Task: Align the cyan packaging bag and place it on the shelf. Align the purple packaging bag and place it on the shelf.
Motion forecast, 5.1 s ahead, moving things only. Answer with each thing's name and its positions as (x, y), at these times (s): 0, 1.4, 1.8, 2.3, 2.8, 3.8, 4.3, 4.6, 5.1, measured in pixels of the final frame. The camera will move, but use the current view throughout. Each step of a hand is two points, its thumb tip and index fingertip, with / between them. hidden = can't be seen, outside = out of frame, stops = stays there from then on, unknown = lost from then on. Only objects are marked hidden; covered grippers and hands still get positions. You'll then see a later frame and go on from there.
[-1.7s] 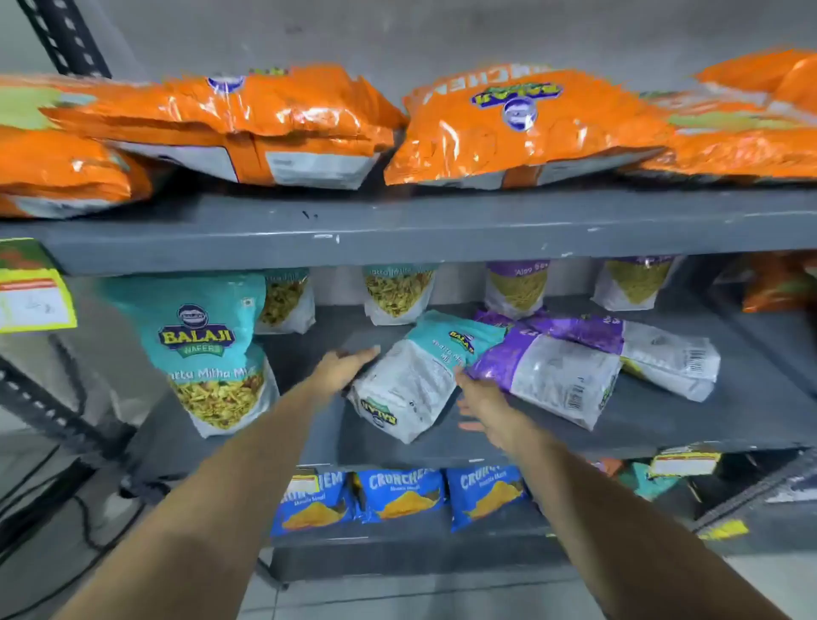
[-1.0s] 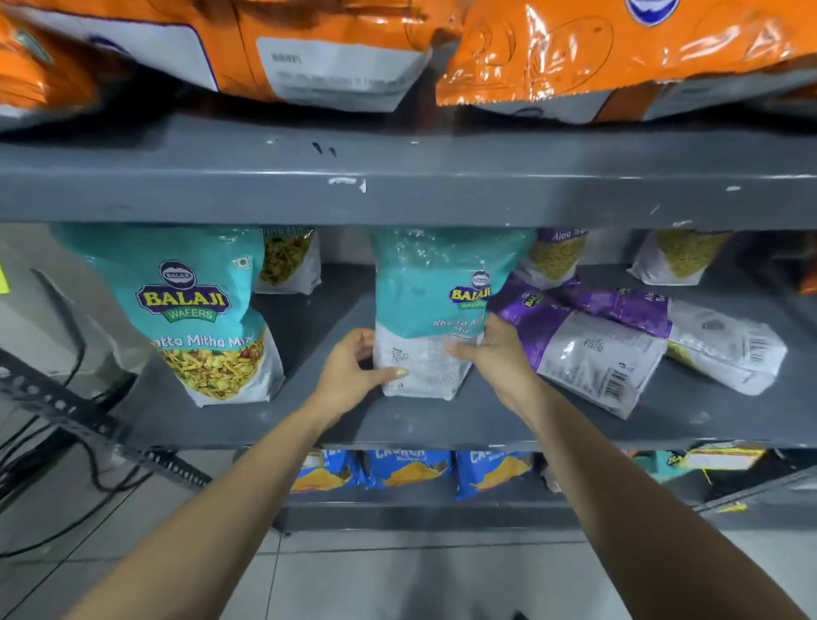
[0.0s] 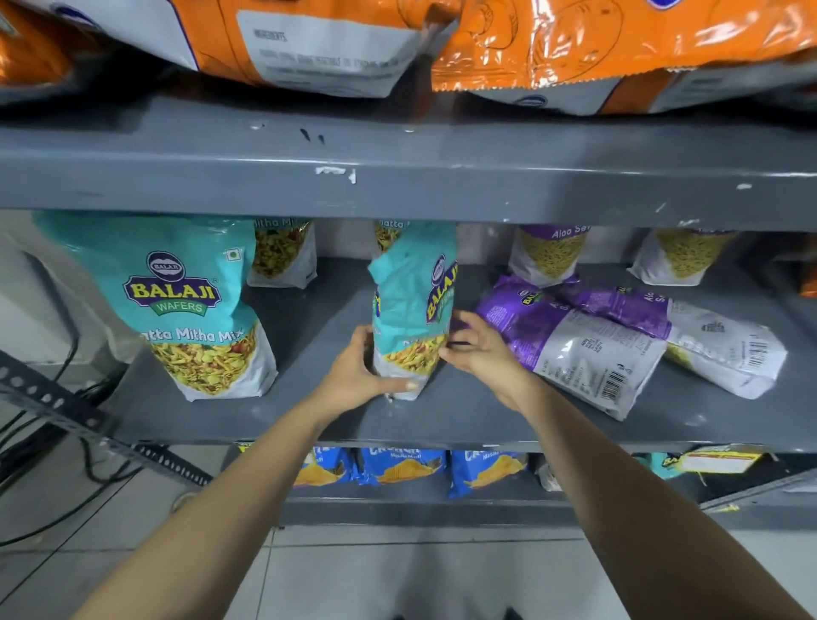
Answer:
cyan Balaji snack bag: (414, 309) (393, 310) stops
purple Aloo Sev bag: (574, 345) (574, 345) (577, 347) (605, 363) (601, 297) (595, 297) (628, 297) (637, 300) (637, 300)
purple Aloo Sev bag: (683, 335) (683, 335) (683, 335) (683, 335) (683, 335) (683, 335) (683, 335) (683, 335) (702, 356)
left hand: (415, 386)/(388, 335) (403, 301)/(373, 340) (575, 346)/(574, 380) (644, 407)/(597, 390) (576, 344)/(566, 322) (564, 376)/(559, 335) (593, 281)/(554, 269) (587, 349)/(580, 382) (764, 365)/(708, 373)
right hand: (440, 358)/(444, 319) (602, 333)/(595, 335) (613, 348)/(615, 339) (653, 374)/(621, 361) (614, 360)/(609, 322) (623, 348)/(604, 305) (647, 306)/(632, 287) (704, 294)/(703, 287) (765, 369)/(729, 362)

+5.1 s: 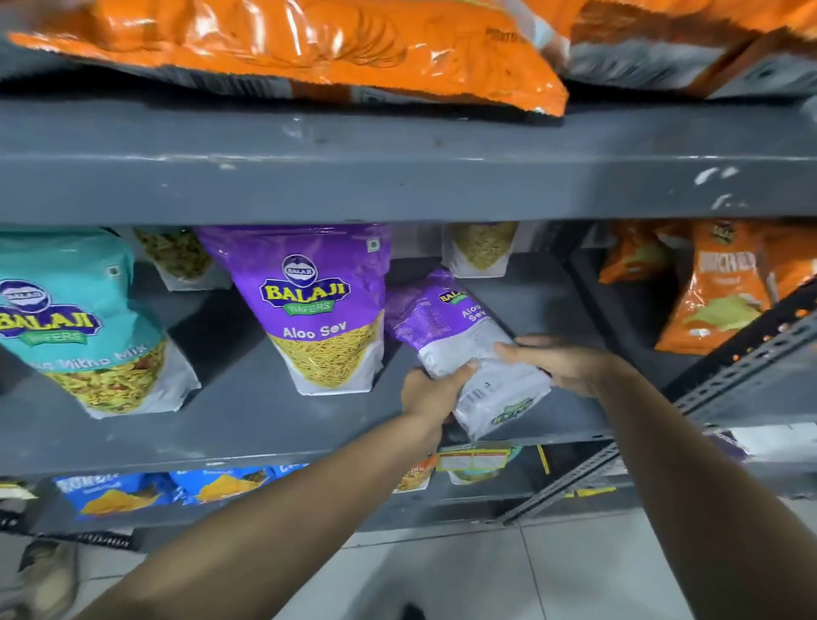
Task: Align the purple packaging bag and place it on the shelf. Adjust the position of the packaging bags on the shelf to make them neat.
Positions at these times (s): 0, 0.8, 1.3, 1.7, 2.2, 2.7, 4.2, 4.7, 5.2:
purple Aloo Sev bag: (466, 352) (531, 293) (542, 301) (535, 305) (537, 299) (535, 295) (565, 309) stops
left hand: (479, 360)/(457, 370) (503, 376)/(477, 327) (494, 401)/(485, 349) (488, 381)/(485, 328) (529, 307)/(503, 286) (516, 338)/(492, 291) (306, 387)/(262, 347) (319, 387)/(288, 361) (102, 445)/(71, 434)
right hand: (493, 363)/(495, 355) (561, 368)/(546, 330) (540, 368)/(535, 338) (540, 357)/(531, 307) (539, 326)/(538, 291) (555, 335)/(558, 292) (345, 389)/(363, 342) (348, 399)/(365, 357) (257, 433)/(273, 425)

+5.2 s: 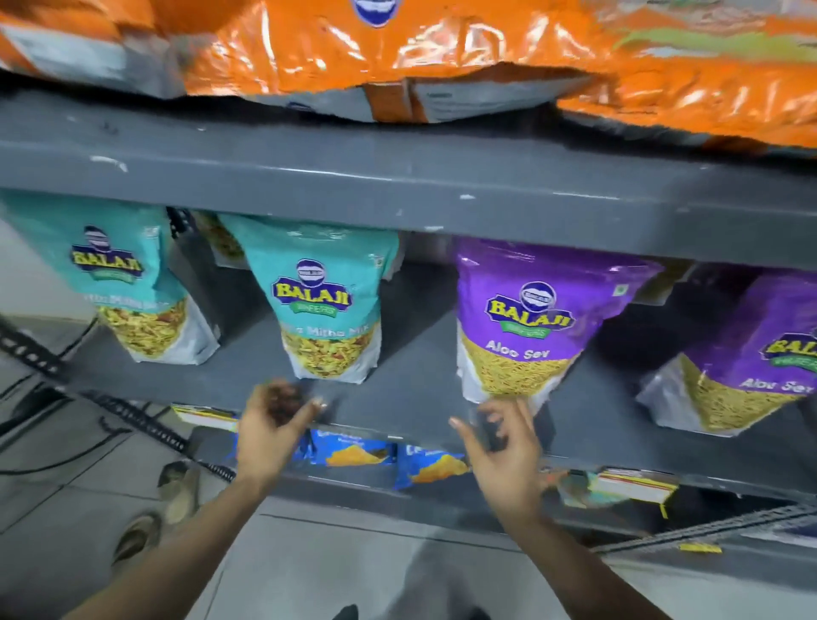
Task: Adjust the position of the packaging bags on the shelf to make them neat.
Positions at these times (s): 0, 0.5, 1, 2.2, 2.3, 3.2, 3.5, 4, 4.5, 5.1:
purple Aloo Sev bag: (753, 355) (753, 355) (753, 355) (753, 355) (753, 355) (753, 355) (753, 355) (773, 357) (780, 360) (776, 363)
left hand: (318, 402)/(298, 388) (328, 386)/(288, 321) (330, 365)/(304, 320) (323, 369)/(296, 325) (323, 370)/(294, 326) (268, 402)/(255, 372) (329, 420)/(314, 424) (458, 416)/(438, 404) (460, 415)/(438, 399) (452, 414)/(438, 386)
right hand: (455, 419)/(479, 415) (488, 407)/(547, 356) (501, 399)/(543, 356) (504, 408)/(540, 368) (505, 409)/(540, 368) (583, 419)/(607, 407) (676, 436)/(752, 445) (674, 420)/(761, 383) (683, 418)/(756, 391) (677, 427)/(755, 393)

